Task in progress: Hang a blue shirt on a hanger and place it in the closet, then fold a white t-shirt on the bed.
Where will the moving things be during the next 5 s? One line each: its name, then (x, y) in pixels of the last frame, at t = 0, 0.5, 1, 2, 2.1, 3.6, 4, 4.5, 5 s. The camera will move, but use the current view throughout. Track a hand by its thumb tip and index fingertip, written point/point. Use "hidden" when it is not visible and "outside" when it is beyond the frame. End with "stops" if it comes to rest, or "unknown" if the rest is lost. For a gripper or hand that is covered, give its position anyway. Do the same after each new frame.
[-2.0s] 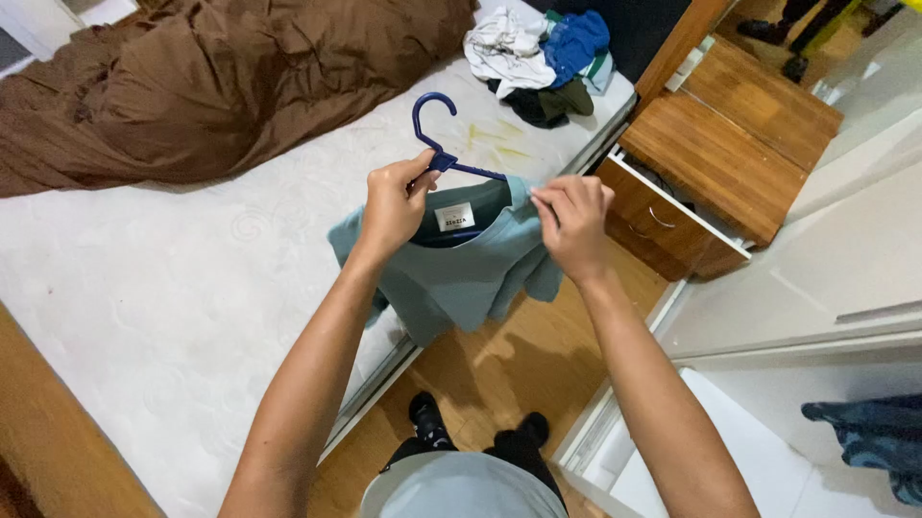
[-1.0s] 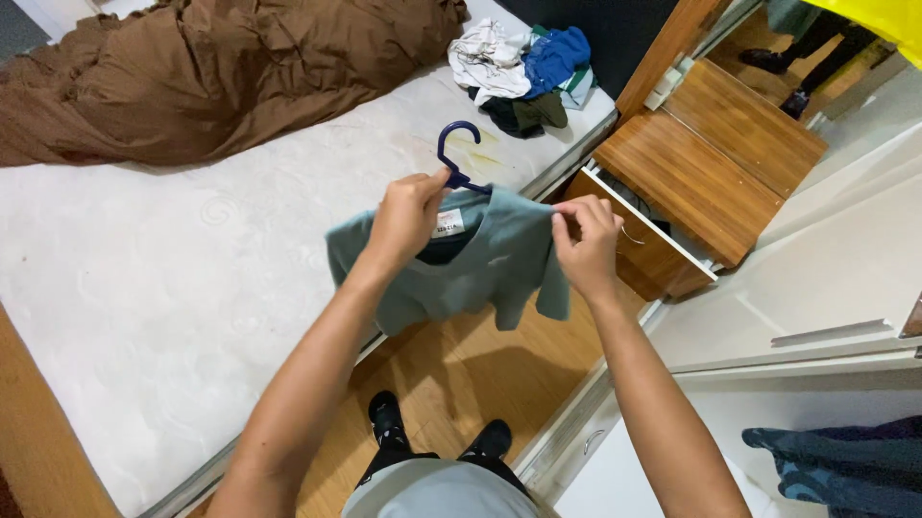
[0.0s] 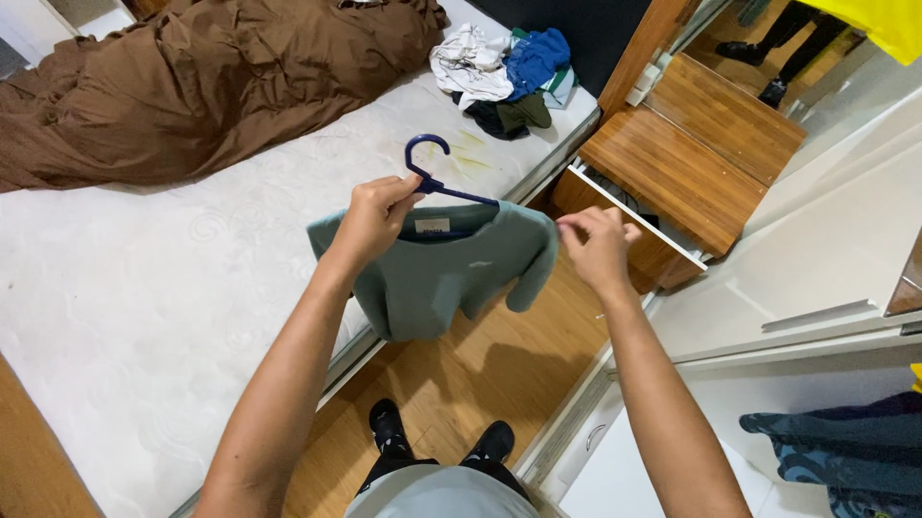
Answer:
gray-blue t-shirt: (436, 273) (439, 275) (467, 289) (494, 265) (493, 265) (500, 269) (499, 269) (487, 283) (479, 290)
navy plastic hanger: (431, 184) (447, 192) (492, 215) (564, 181) (564, 181) (560, 189) (541, 185) (530, 195) (518, 196)
left hand: (421, 195)/(426, 180) (435, 200)/(442, 186) (479, 223)/(483, 206) (430, 211)/(419, 205) (433, 207)/(425, 195) (422, 203)/(421, 196) (433, 205)/(439, 198) (446, 217)/(448, 201) (442, 215)/(442, 203)
right hand: (561, 228)/(561, 225) (541, 233)/(539, 232) (493, 240)/(505, 215) (560, 184)/(562, 180) (559, 184)/(561, 180) (556, 191)/(561, 186) (539, 189)/(544, 186) (526, 197)/(532, 195) (513, 196)/(515, 197)

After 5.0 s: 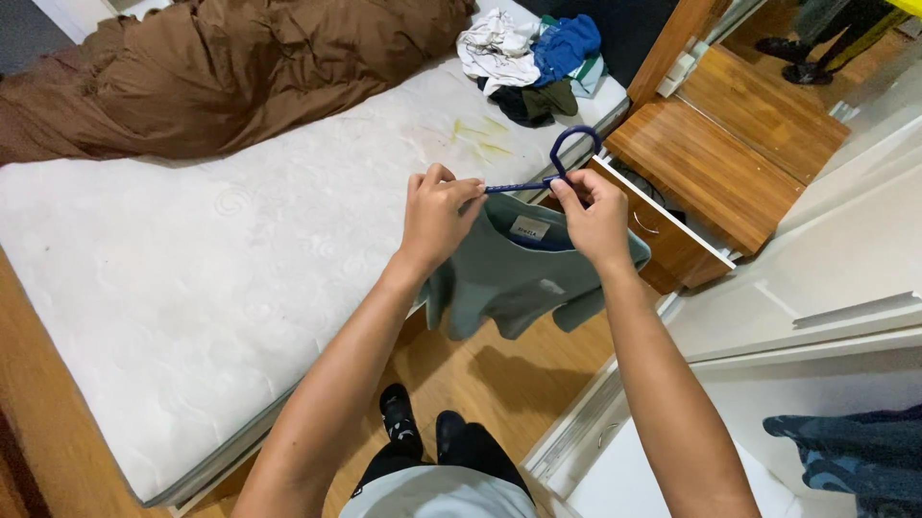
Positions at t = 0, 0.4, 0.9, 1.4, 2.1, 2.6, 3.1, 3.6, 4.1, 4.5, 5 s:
gray-blue t-shirt: (516, 276) (507, 272) (487, 318) (521, 349) (515, 304) (540, 293) (570, 301) (542, 291) (513, 293) (531, 309) (549, 332)
navy plastic hanger: (560, 181) (536, 179) (529, 223) (536, 219) (568, 225) (601, 220) (617, 230) (594, 214) (598, 198) (611, 216) (605, 236)
left hand: (481, 198)/(483, 186) (495, 199)/(501, 192) (510, 246)/(504, 246) (537, 281)/(538, 260) (451, 257)/(452, 240) (455, 253)/(452, 234) (477, 262)/(483, 242) (462, 242)/(464, 231) (408, 253)/(413, 237) (415, 264)/(401, 249) (467, 266)/(473, 250)
right hand: (556, 181)/(557, 183) (533, 183)/(543, 174) (513, 226)/(537, 220) (530, 231)/(537, 231) (557, 234)/(552, 226) (600, 227)/(595, 220) (618, 236)/(614, 230) (596, 225)/(592, 227) (599, 205)/(592, 201) (611, 224)/(602, 218) (605, 245)/(598, 236)

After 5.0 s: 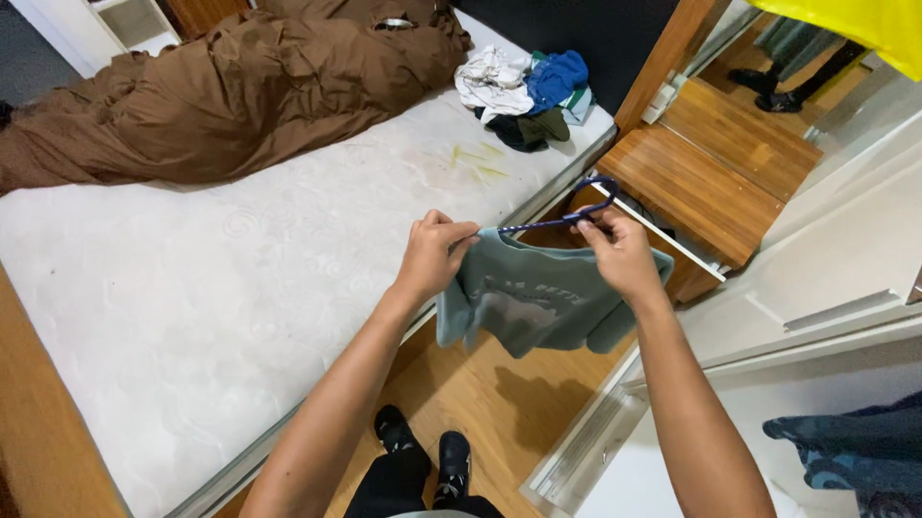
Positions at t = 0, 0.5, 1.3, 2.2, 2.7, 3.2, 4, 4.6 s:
gray-blue t-shirt: (540, 295) (519, 303) (513, 308) (500, 309) (514, 328) (537, 347) (526, 312) (532, 315)
navy plastic hanger: (582, 217) (570, 222) (502, 240) (488, 250) (533, 268) (560, 256) (556, 241) (591, 231)
left hand: (473, 242)/(478, 229) (469, 245)/(474, 233) (496, 248)/(494, 237) (484, 258)/(482, 252) (525, 287)/(518, 284) (505, 261)/(507, 248) (481, 247)/(490, 239) (454, 249)/(456, 233)
right hand: (582, 224)/(577, 219) (571, 229)/(564, 225) (585, 246)/(585, 228) (576, 267)/(578, 258) (535, 263)/(546, 265) (559, 252)/(551, 247) (555, 234)/(546, 240) (592, 219)/(583, 219)

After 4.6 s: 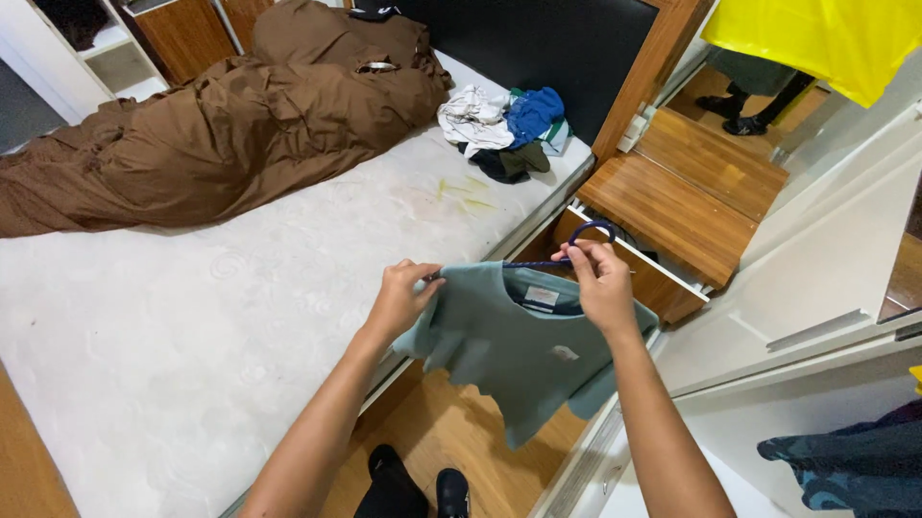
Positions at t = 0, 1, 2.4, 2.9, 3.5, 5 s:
gray-blue t-shirt: (521, 345) (497, 363) (394, 352) (471, 329) (488, 318) (478, 298)
navy plastic hanger: (573, 259) (539, 274) (422, 266) (485, 244) (527, 260) (555, 229)
left hand: (441, 283)/(442, 267) (448, 303)/(449, 286) (385, 279)/(390, 264) (450, 258)/(455, 245) (494, 269)/(495, 257) (392, 256)/(395, 234)
right hand: (573, 248)/(564, 248) (532, 264)/(524, 266) (492, 299)/(490, 285) (546, 272)/(543, 252) (526, 255)/(532, 252) (554, 220)/(552, 224)

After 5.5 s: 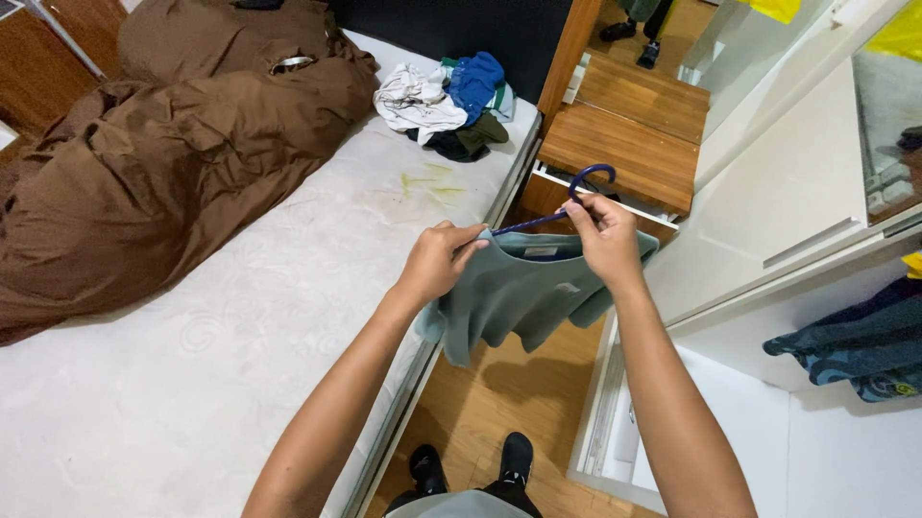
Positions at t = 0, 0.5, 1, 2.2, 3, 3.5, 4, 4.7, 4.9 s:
gray-blue t-shirt: (526, 295) (519, 303) (508, 297) (651, 294) (743, 274) (733, 257) (718, 213) (770, 166) (775, 172)
navy plastic hanger: (573, 210) (554, 216) (538, 218) (736, 230) (909, 201) (890, 188) (896, 162) (903, 123) (915, 125)
left hand: (483, 245)/(486, 227) (494, 239)/(496, 232) (480, 236)/(483, 232) (672, 246)/(671, 227) (739, 219)/(741, 208) (735, 204)/(728, 201) (769, 173)/(754, 171) (817, 112)/(805, 119) (831, 110)/(821, 117)
right hand: (569, 205)/(566, 209) (555, 215)/(551, 208) (607, 248)/(605, 239) (687, 243)/(685, 231) (838, 214)/(830, 202) (827, 198)/(825, 191) (832, 175)/(831, 164) (802, 171)/(893, 98) (830, 177)/(913, 104)

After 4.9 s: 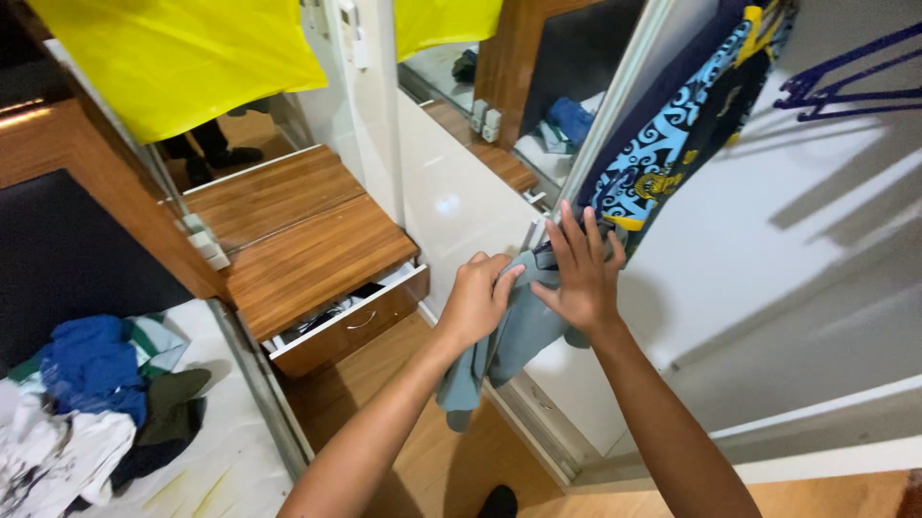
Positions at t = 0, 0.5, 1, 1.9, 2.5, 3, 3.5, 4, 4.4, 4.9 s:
gray-blue t-shirt: (519, 328) (545, 303) (573, 272) (551, 258) (544, 250) (565, 260) (613, 245) (638, 221) (655, 196) (679, 154)
navy plastic hanger: (569, 242) (622, 203) (647, 173) (642, 146) (641, 141) (667, 134) (724, 94) (753, 62) (780, 15) outside
left hand: (519, 268)/(513, 272) (547, 283)/(557, 224) (563, 239)/(580, 187) (559, 225)/(570, 173) (559, 199)/(570, 163) (580, 212)/(590, 169) (632, 184)/(649, 142) (653, 158)/(674, 116) (691, 109)/(707, 68) (710, 75)/(725, 34)
right hand: (536, 285)/(550, 223) (575, 269)/(585, 207) (598, 245)/(607, 186) (577, 239)/(588, 170) (579, 220)/(588, 162) (604, 218)/(617, 158) (651, 186)/(671, 128) (670, 157)/(694, 101) (700, 111)/(729, 50) (720, 74)/(750, 12)

